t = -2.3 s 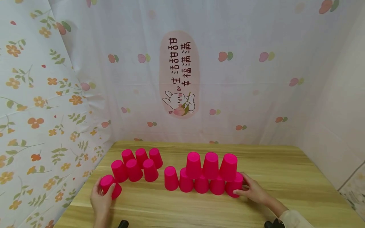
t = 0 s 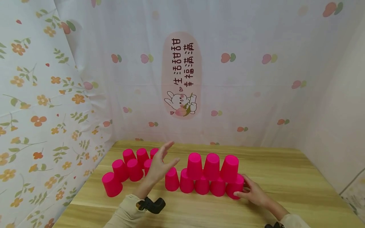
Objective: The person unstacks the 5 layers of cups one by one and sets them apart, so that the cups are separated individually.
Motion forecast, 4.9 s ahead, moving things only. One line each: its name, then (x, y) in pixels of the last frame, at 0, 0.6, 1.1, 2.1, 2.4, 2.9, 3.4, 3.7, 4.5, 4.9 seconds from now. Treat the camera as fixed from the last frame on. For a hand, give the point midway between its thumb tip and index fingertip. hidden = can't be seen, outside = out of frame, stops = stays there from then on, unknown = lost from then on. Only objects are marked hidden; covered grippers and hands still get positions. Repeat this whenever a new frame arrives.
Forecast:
pink plastic cup: (194, 166) (195, 166) (194, 164) (130, 164) (126, 175) (128, 183) stops
left hand: (178, 151) (198, 159) (196, 158) (131, 159) (128, 169) (129, 178) (126, 179) (125, 178) (151, 150) (192, 148)

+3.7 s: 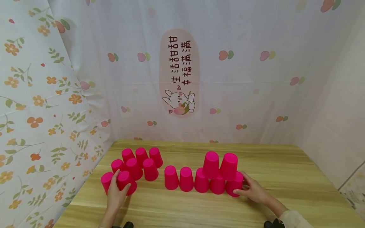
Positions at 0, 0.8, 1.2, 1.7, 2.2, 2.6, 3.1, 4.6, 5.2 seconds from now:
pink plastic cup: (211, 165) (211, 165) (211, 165) (211, 165) (211, 165) (204, 160) (168, 160) (141, 183) (142, 183)
left hand: (125, 177) (149, 150) (191, 146) (214, 152) (216, 160) (207, 155) (170, 156) (141, 178) (156, 162)

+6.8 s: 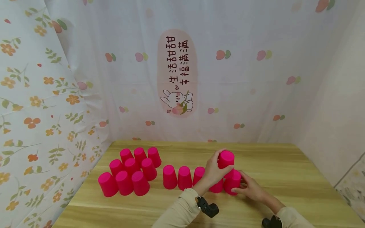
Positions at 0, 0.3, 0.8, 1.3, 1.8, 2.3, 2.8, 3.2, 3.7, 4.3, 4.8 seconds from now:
pink plastic cup: (226, 163) (218, 157) (192, 142) (171, 144) (169, 154) stops
pink plastic cup: (170, 177) (170, 177) (170, 177) (170, 177) (170, 177) (170, 177) (170, 177) (170, 177) (170, 177) (170, 176) (166, 170)
left hand: (232, 158) (224, 151) (198, 137) (175, 139) (172, 151) (171, 154) (170, 153) (170, 146) (174, 157) (174, 169) (171, 164)

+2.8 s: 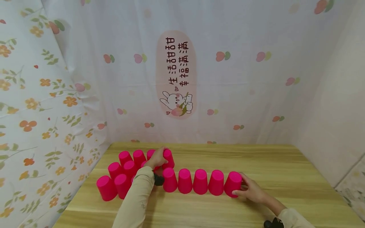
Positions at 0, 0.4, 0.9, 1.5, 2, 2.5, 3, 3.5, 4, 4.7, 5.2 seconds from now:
pink plastic cup: (170, 180) (170, 180) (170, 180) (170, 179) (167, 173) (164, 172) stops
pink plastic cup: (185, 181) (185, 181) (185, 181) (185, 181) (185, 181) (185, 181) (185, 181) (185, 181) (185, 181) (163, 184) (156, 186)
left hand: (170, 156) (169, 148) (174, 159) (174, 172) (171, 166) (167, 165) (170, 156) (190, 172) (189, 176) (166, 178) (159, 181)

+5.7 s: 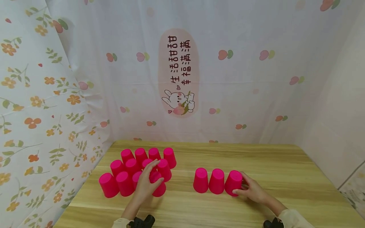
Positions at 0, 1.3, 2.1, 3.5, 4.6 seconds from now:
pink plastic cup: (201, 180) (191, 164) (182, 159) stops
pink plastic cup: (216, 181) (216, 181) (216, 181) (217, 182) (183, 171)
left hand: (164, 171) (195, 158) (184, 153) (224, 175) (189, 166)

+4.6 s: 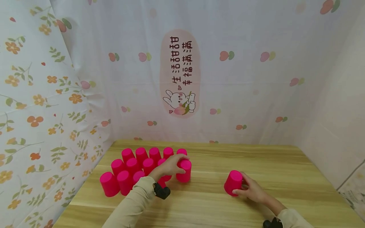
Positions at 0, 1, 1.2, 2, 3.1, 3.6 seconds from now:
pink plastic cup: (233, 183) (233, 183) (233, 183) (190, 184) (175, 186) (174, 186)
right hand: (236, 183) (236, 183) (235, 183) (192, 184) (175, 187) (176, 188)

